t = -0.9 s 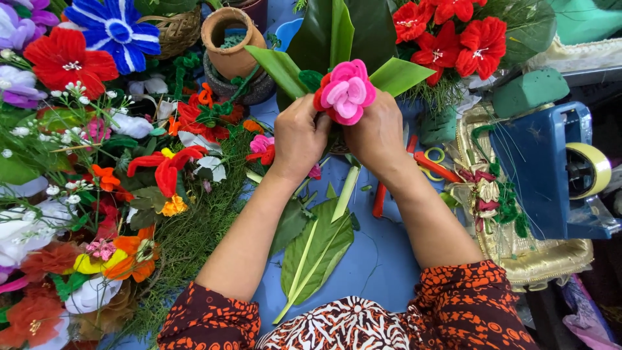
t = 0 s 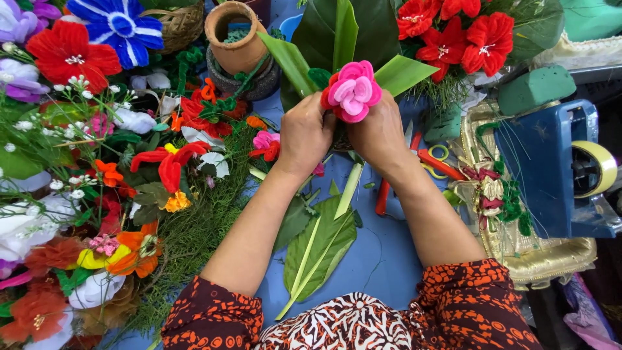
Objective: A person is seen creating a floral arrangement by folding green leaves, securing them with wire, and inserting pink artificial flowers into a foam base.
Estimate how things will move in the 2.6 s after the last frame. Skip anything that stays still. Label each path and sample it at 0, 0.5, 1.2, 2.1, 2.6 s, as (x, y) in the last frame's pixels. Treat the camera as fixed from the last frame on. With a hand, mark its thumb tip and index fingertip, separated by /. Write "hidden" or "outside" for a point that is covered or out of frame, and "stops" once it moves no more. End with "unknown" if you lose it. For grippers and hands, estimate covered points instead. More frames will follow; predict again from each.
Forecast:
pink artificial flower: (353, 91) (352, 86) (348, 92) (350, 90) (366, 95)
left hand: (331, 113)/(333, 108) (332, 108)/(327, 111) (330, 113)/(324, 116) (334, 111)/(325, 115) (320, 98)/(325, 94)
right hand: (347, 104)/(348, 105) (331, 102)/(344, 94) (331, 99)/(347, 99) (343, 99)/(352, 94) (372, 106)/(360, 71)

